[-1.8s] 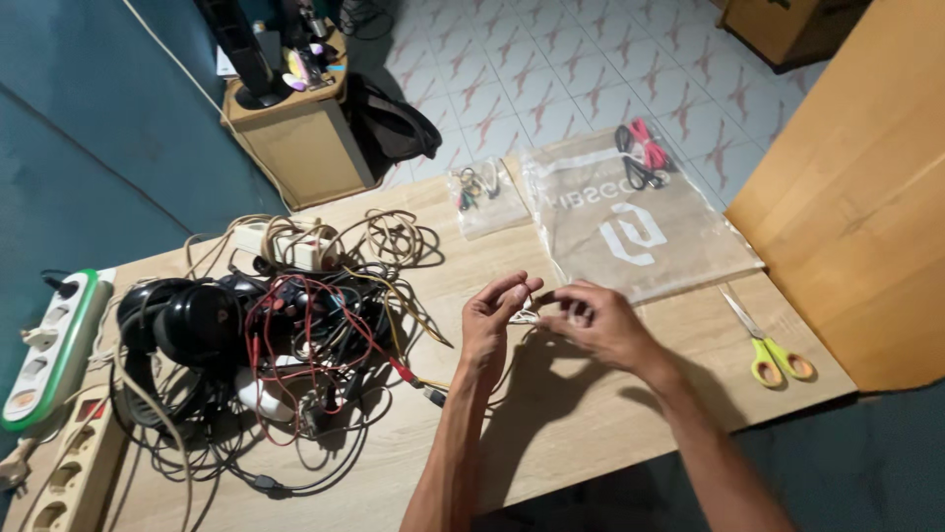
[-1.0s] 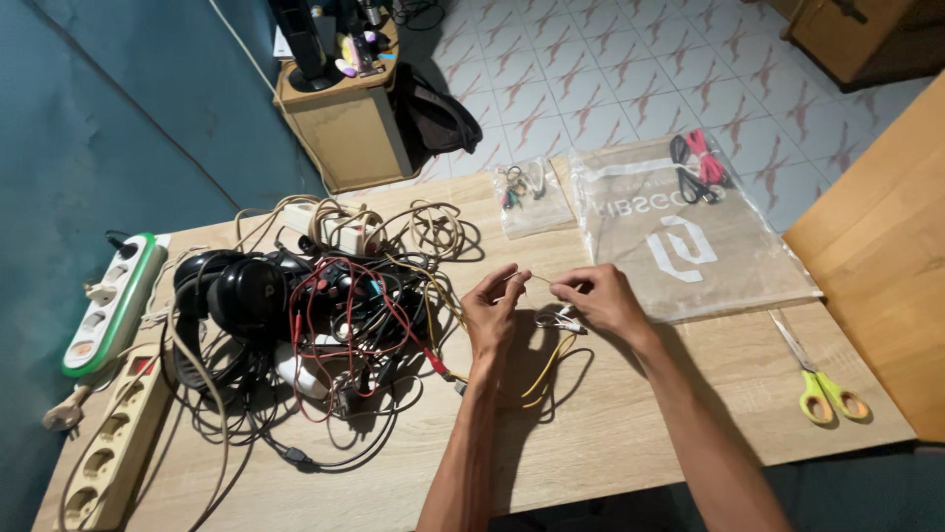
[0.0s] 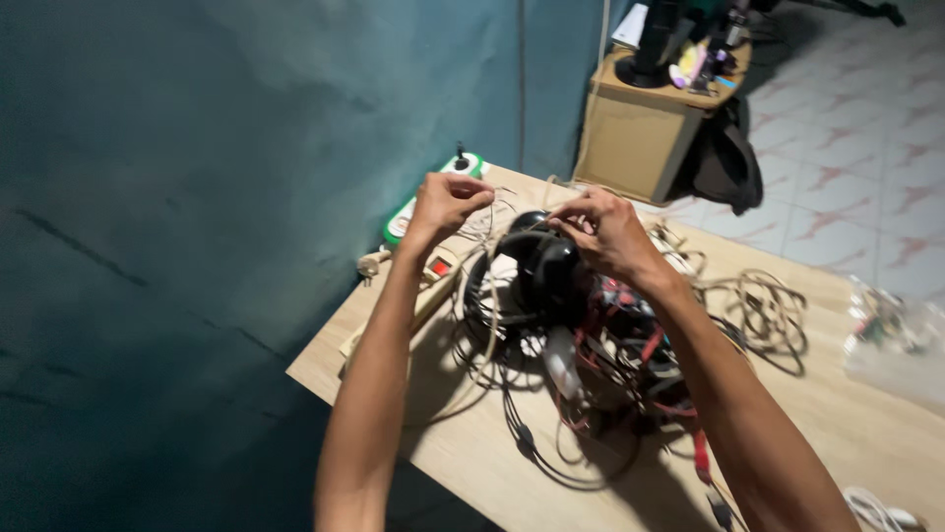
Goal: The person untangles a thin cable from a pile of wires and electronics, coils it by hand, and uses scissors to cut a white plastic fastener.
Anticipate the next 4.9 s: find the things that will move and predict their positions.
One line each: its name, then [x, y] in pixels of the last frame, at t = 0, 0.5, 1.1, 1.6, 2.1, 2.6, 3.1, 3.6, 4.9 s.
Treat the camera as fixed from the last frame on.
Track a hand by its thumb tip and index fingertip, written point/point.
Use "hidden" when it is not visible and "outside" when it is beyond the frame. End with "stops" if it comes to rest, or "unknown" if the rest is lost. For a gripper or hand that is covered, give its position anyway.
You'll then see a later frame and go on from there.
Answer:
coiled white USB cable: [879, 514] [879, 514] [879, 514] [879, 514] [882, 531] [870, 518] [872, 516] outside outside
thin white twist tie: [545, 217] [606, 237] [878, 463] outside outside [883, 512] [885, 510] [915, 525] outside
left hand: [493, 194]/[492, 189] [465, 177]/[459, 158] [852, 480]/[859, 439] outside [857, 530]/[908, 517] [832, 499]/[873, 509] [843, 502]/[856, 493] [877, 520]/[896, 514] outside
right hand: [549, 229]/[549, 221] [618, 244]/[615, 235] [911, 483]/[893, 468] outside outside/[918, 525] [908, 529]/[895, 508] [906, 525]/[900, 509] outside/[933, 517] outside

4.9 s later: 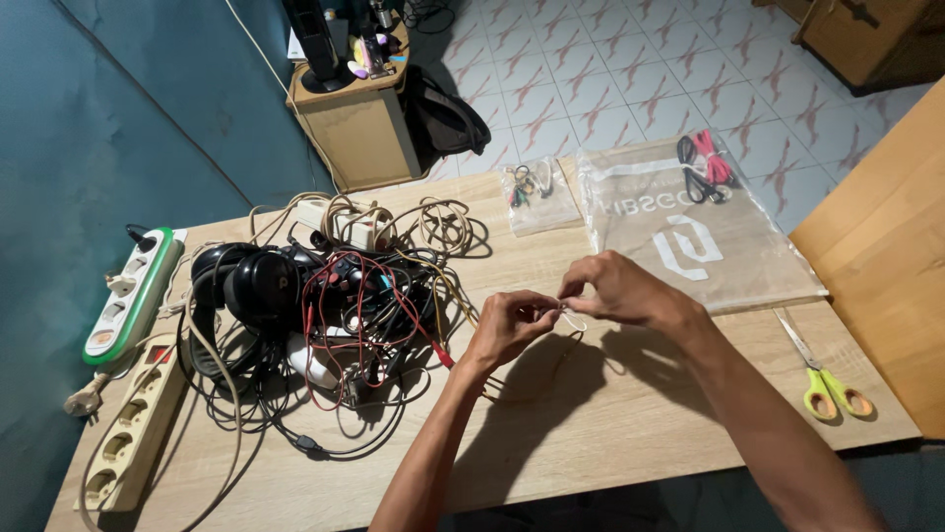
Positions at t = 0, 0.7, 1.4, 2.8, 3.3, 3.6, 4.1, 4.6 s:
coiled white USB cable: [571, 315] [558, 287] [555, 287] [581, 309] [566, 285] [563, 280] [547, 303] [542, 299]
thin white twist tie: [561, 306] [545, 291] [553, 293] [570, 308] [556, 295] [550, 298] [540, 304] hidden
left hand: [554, 313]/[556, 304] [538, 298]/[541, 285] [540, 299]/[542, 282] [557, 311]/[565, 305] [538, 294]/[549, 296] [543, 293]/[548, 293] [543, 304]/[539, 301] [547, 304]/[545, 291]
right hand: [568, 304]/[564, 296] [562, 308]/[549, 295] [570, 307]/[569, 295] [577, 315]/[569, 314] [565, 301]/[594, 288] [559, 304]/[552, 286] [551, 302]/[548, 296] [554, 301]/[550, 297]

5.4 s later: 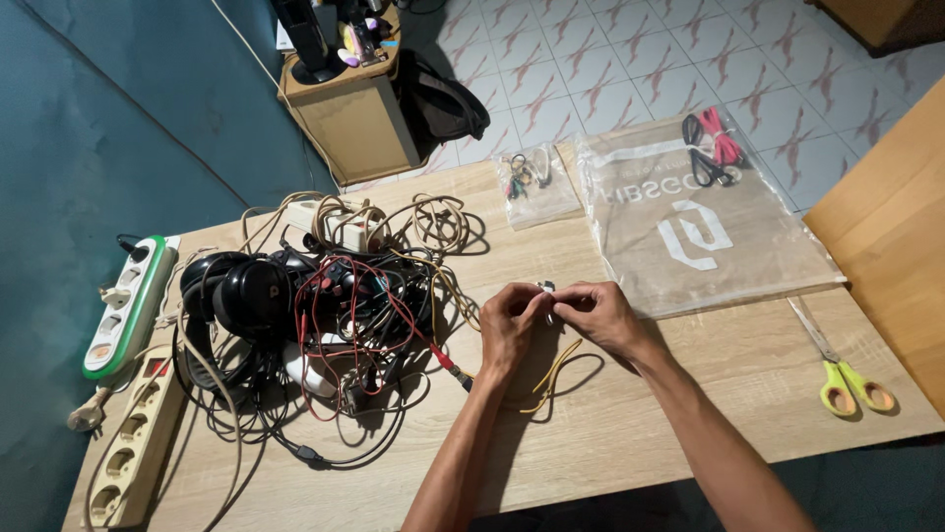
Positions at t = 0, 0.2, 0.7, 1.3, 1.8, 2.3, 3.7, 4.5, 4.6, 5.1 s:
coiled white USB cable: [546, 299] [548, 296] [551, 303] [548, 308] [555, 313] [555, 324] [545, 315] [555, 313] [555, 312] [550, 318]
left hand: [542, 294]/[539, 284] [544, 298]/[544, 289] [546, 298]/[546, 290] [546, 299]/[549, 292] [549, 301]/[547, 289] [549, 311]/[553, 306] [544, 304]/[545, 301] stops
right hand: [556, 308]/[550, 300] [558, 309]/[552, 298] [561, 298]/[556, 294] [559, 299]/[556, 291] [559, 298]/[558, 290] [565, 307]/[582, 288] [555, 306]/[554, 301] stops

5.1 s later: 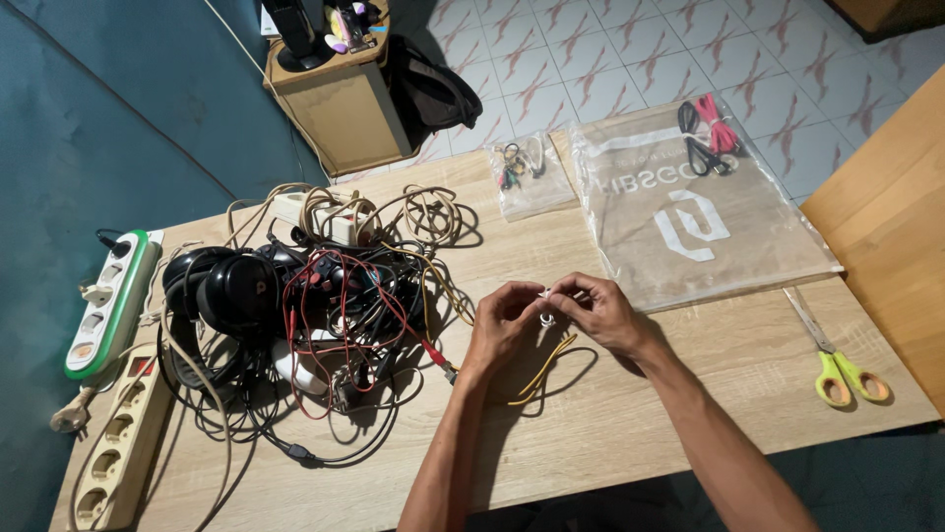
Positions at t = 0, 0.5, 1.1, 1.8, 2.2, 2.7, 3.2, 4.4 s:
coiled white USB cable: [546, 312] [547, 301] [547, 290] [548, 296] [545, 299] [546, 296] [539, 297] [538, 301]
left hand: [544, 302]/[542, 291] [540, 303]/[534, 292] [534, 291]/[533, 280] [538, 308]/[543, 299] [535, 305]/[539, 301] [536, 302]/[540, 304] [525, 289]/[531, 294] [509, 285]/[516, 286]
right hand: [554, 298]/[548, 298] [551, 307]/[554, 299] [549, 313]/[555, 302] [553, 320]/[547, 305] [554, 329]/[545, 314] [552, 327]/[541, 311] [555, 309]/[556, 302] [547, 313]/[551, 309]

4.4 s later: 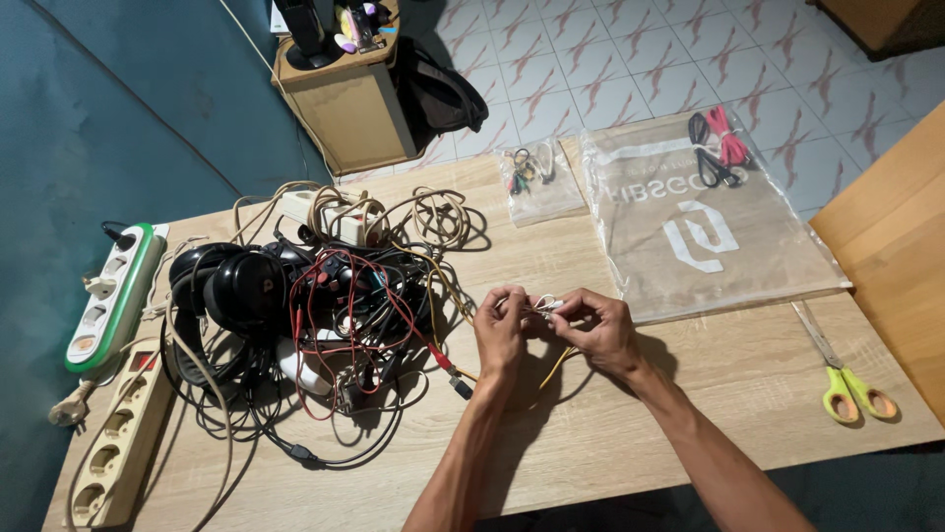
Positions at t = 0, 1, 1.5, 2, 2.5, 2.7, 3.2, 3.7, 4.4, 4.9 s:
coiled white USB cable: [545, 307] [554, 295] [551, 307] [552, 306] [552, 305] [549, 309] [564, 316] [563, 320] [563, 316] [567, 309]
left hand: [516, 290]/[523, 292] [542, 304]/[538, 285] [537, 308]/[541, 297] [542, 316]/[540, 287] [543, 316]/[534, 289] [541, 315]/[538, 296] [543, 333]/[553, 310] [551, 324]/[544, 301] [557, 329]/[555, 296] [555, 328]/[555, 312]
right hand: [554, 320]/[557, 316] [560, 306]/[559, 281] [557, 320]/[553, 298] [561, 312]/[554, 297] [560, 313]/[557, 296] [558, 317]/[555, 301] [561, 319]/[554, 310] [564, 314]/[563, 314] [570, 309]/[569, 306] [578, 294]/[578, 294]

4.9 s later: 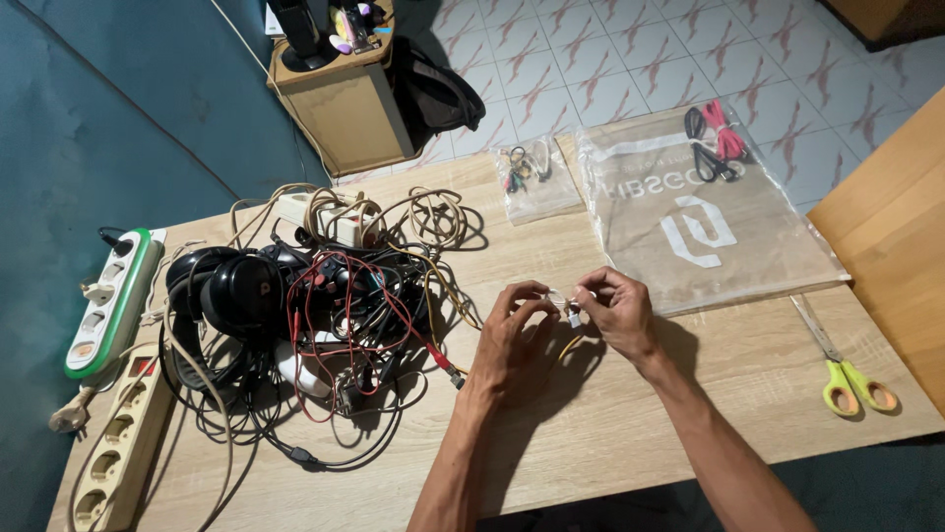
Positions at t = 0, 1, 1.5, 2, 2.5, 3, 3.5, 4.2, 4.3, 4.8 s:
coiled white USB cable: [564, 306] [583, 295] [557, 302] [548, 287] [554, 279] [582, 256] [601, 242] [581, 243] [574, 240] [533, 211]
small clear plastic bag of cables: [534, 179] [534, 179] [534, 179] [534, 179] [534, 179] [534, 179] [540, 171] [545, 206] [545, 204] [528, 206]
left hand: [552, 325]/[552, 310] [557, 307]/[556, 308] [552, 309]/[554, 297] [526, 289]/[530, 283] [505, 281]/[532, 287] [543, 242]/[547, 249] [531, 211]/[532, 206] [553, 272]/[554, 231] [555, 272]/[555, 229] [539, 261]/[548, 221]
right hand: [575, 291]/[575, 291] [603, 269]/[605, 267] [567, 293]/[567, 293] [599, 266]/[550, 279] [608, 258]/[559, 269] [610, 266]/[595, 256] [627, 256]/[615, 247] [601, 253]/[594, 243] [592, 249]/[588, 239] [560, 223]/[558, 213]

